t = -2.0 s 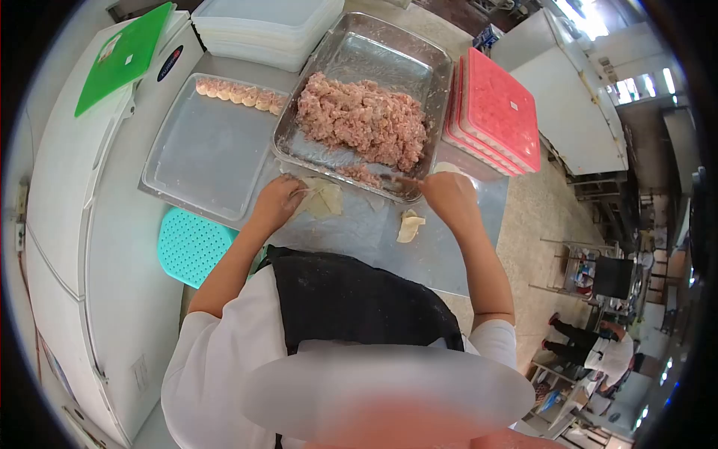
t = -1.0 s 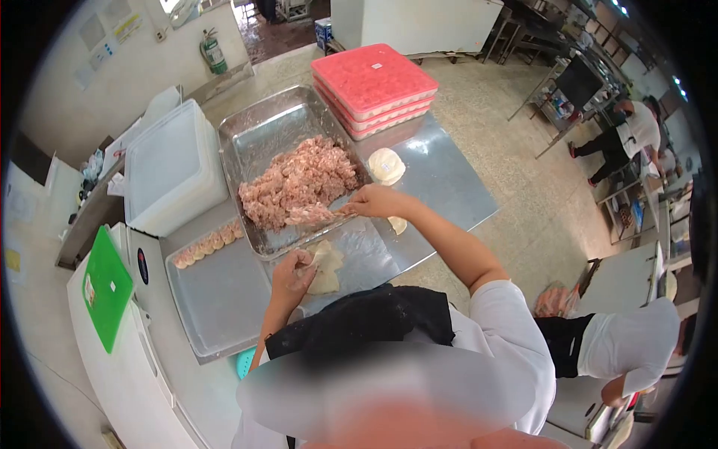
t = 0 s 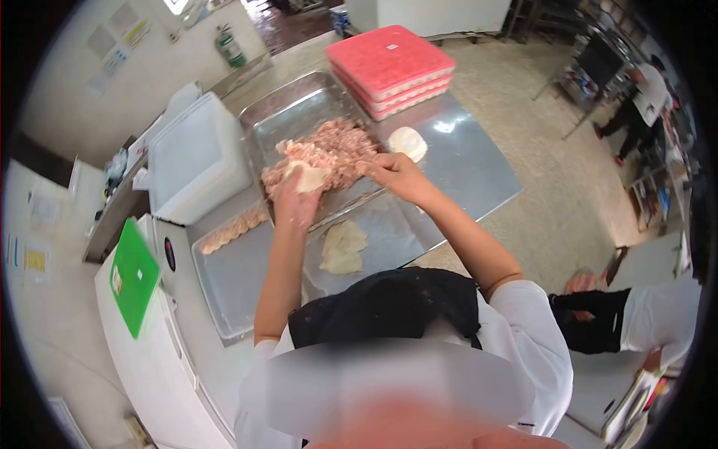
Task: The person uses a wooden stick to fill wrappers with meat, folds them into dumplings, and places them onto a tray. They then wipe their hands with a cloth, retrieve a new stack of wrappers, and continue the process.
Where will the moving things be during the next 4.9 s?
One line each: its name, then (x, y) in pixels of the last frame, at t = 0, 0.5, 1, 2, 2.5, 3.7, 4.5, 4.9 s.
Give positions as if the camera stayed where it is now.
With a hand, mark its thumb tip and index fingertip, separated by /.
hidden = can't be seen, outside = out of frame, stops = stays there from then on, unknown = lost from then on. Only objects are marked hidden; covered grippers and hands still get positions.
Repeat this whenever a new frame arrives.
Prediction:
wooden stick: (357, 164) (323, 175) (328, 164) (358, 157) (344, 167) (275, 231) (281, 277) (276, 277)
dumpling wrapper / meat dumpling: (306, 176) (283, 182) (277, 177) (321, 185) (307, 183) (249, 230) (236, 266) (236, 266)
left hand: (298, 171)/(303, 161) (251, 178)/(284, 157) (250, 172)/(264, 158) (339, 189)/(331, 178) (326, 180)/(313, 177) (264, 243)/(253, 225) (207, 259)/(190, 243) (214, 260)/(195, 243)
right hand: (363, 173)/(359, 174) (360, 183)/(361, 176) (371, 158)/(368, 153) (384, 148)/(375, 145) (371, 155)/(365, 152) (306, 233)/(304, 221) (296, 291)/(300, 271) (293, 289)/(293, 263)

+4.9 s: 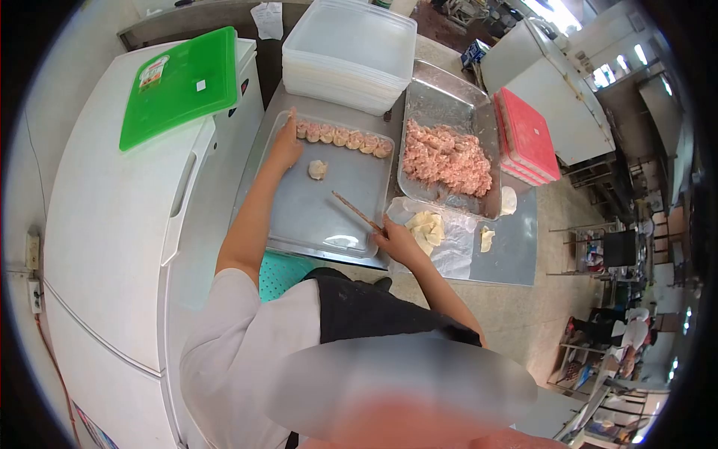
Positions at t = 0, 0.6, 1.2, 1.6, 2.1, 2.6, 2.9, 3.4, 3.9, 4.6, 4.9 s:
wooden stick: (359, 213) (361, 213) (363, 210) (363, 209) (395, 208) (416, 212) (428, 222) (430, 232) (446, 235) (465, 219) (472, 212)
dumpling wrapper / meat dumpling: (317, 169) (300, 149) (282, 123) (277, 121) (283, 121) stops
left hand: (295, 145)/(290, 113) (302, 162)/(308, 138) (286, 135)/(287, 112) (281, 129)/(281, 111) (286, 129)/(284, 105) (307, 148)/(311, 121) (292, 151)/(300, 142) (314, 148)/(322, 135) (357, 161)/(362, 146) (435, 249)/(441, 238) (447, 227)/(446, 220)
right hand: (373, 236)/(383, 214) (372, 237)/(384, 217) (372, 236)/(381, 221) (372, 234)/(378, 226) (408, 234)/(409, 221) (424, 238)/(425, 230) (436, 248)/(435, 240) (438, 257)/(436, 249) (458, 264)/(456, 255) (496, 202)/(495, 203) (509, 205)/(510, 206)

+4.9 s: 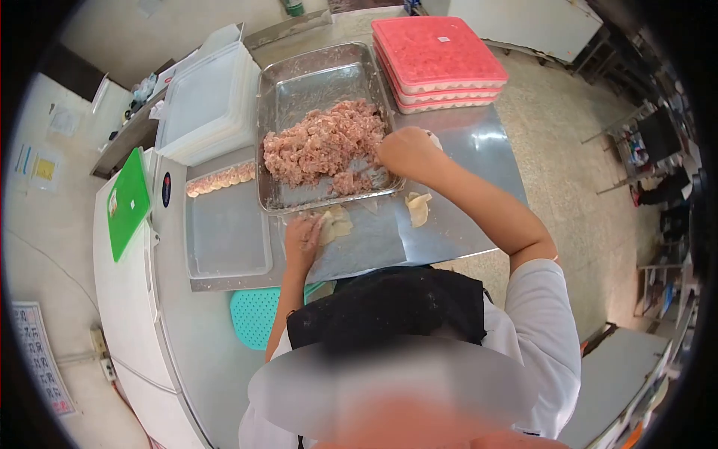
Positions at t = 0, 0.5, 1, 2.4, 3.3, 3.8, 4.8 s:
wooden stick: (344, 197) (360, 176) hidden (333, 134) (365, 135) (324, 163) (227, 223)
dumpling wrapper / meat dumpling: (324, 227) (301, 221) (300, 216) (286, 146) (287, 157) (283, 174) (205, 217)
left hand: (321, 226)/(320, 219) (294, 220)/(291, 211) (303, 221)/(298, 211) (265, 147)/(279, 128) (308, 164)/(293, 146) (303, 187)/(297, 160) (216, 234)/(210, 216)
right hand: (389, 162)/(395, 162) (380, 182)/(383, 180) (356, 188)/(366, 186) (368, 156)/(366, 150) (379, 137)/(379, 134) (363, 163)/(356, 146) (253, 237)/(259, 222)

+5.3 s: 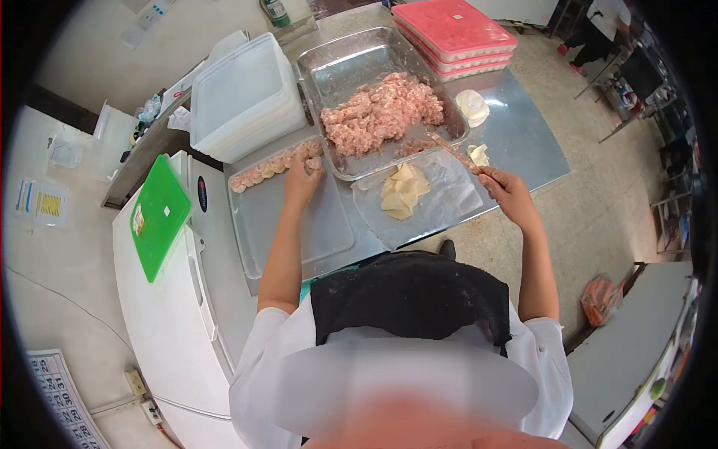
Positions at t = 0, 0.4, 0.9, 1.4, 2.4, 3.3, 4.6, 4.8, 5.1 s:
wooden stick: (458, 156) (453, 133) (447, 115) (433, 123) (415, 146) (426, 103) (442, 91) (436, 108) (425, 95)
dumpling wrapper / meat dumpling: hidden hidden hidden (413, 183) (372, 171) (375, 135) (398, 108) (411, 111) (384, 109)
left hand: (321, 169)/(305, 149) (324, 164)/(308, 143) (319, 162)/(305, 148) (413, 176)/(409, 172) (359, 165)/(370, 167) (371, 134)/(366, 140) (413, 115)/(396, 85) (431, 114)/(423, 101) (403, 107)/(384, 104)
right hand: (481, 178)/(478, 174) (485, 140)/(488, 143) (466, 121)/(468, 122) (451, 118)/(457, 120) (433, 142)/(443, 140) (441, 107)/(436, 123) (480, 95)/(469, 99) (464, 104)/(451, 106) (452, 97)/(443, 92)

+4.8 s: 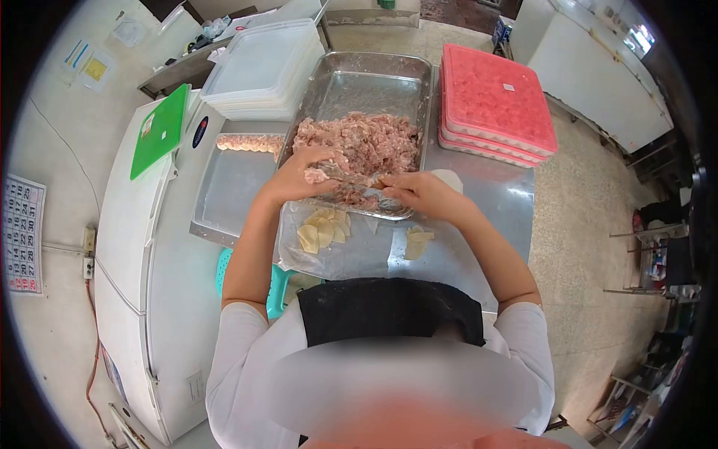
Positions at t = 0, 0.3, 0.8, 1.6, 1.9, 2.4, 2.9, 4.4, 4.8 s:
wooden stick: (359, 180) (358, 161) (331, 182) (295, 190) (381, 241) (385, 211) (377, 210) (307, 165) (298, 157)
dumpling wrapper / meat dumpling: (317, 174) (322, 153) (307, 171) (242, 164) (265, 158) (273, 157) hidden hidden hidden
dumpling wrapper / meat dumpling: hidden hidden hidden hidden hidden hidden (318, 228) (275, 144) (276, 146)
left hand: (338, 186)/(340, 168) (339, 160)/(329, 148) (314, 193)/(316, 162) (236, 182)/(241, 164) (258, 166)/(250, 145) (271, 167)/(263, 143) (324, 248)/(326, 236) (240, 136)/(274, 123) (249, 124)/(291, 123)
right hand: (391, 191)/(385, 184) (388, 177)/(385, 166) (366, 199)/(365, 188) (308, 216)/(315, 204) (378, 278)/(380, 270) (405, 235)/(418, 241) (404, 216)/(407, 218) (329, 185)/(338, 176) (324, 190)/(329, 176)

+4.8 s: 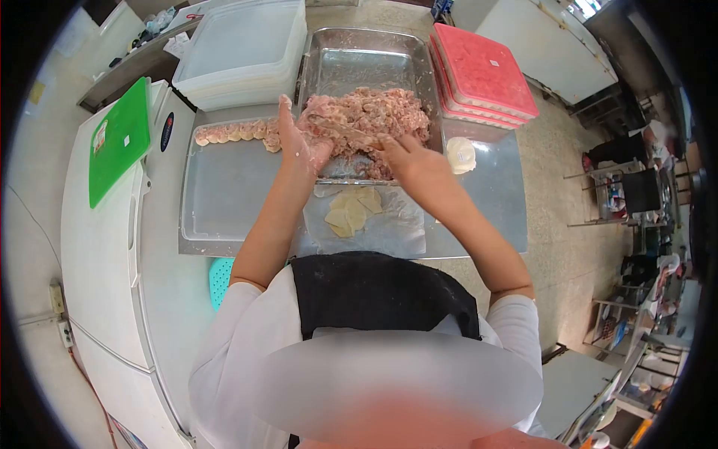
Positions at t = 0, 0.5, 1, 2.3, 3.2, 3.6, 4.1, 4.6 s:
wooden stick: (353, 132) (400, 137) (414, 141) (346, 169) (426, 167) (421, 150) (386, 172) (399, 150)
dumpling wrapper / meat dumpling: (313, 123) (346, 132) (340, 134) (267, 161) (258, 144) stops
round dumpling wrapper: hidden hidden hidden hidden (346, 219) (363, 204) (344, 208) (350, 173)
left hand: (282, 98)/(323, 98) (376, 150)/(374, 112) (380, 140)/(367, 136) (270, 185)/(266, 160) (270, 162)/(258, 138) (375, 213)/(376, 202) (328, 190)/(335, 185) (350, 165)/(350, 156)
right hand: (392, 164)/(392, 149) (441, 164)/(430, 158) (442, 154)/(436, 141) (378, 186)/(375, 172) (451, 173)/(460, 175) (434, 154)/(439, 155) (405, 173)/(412, 172) (412, 156)/(404, 165)

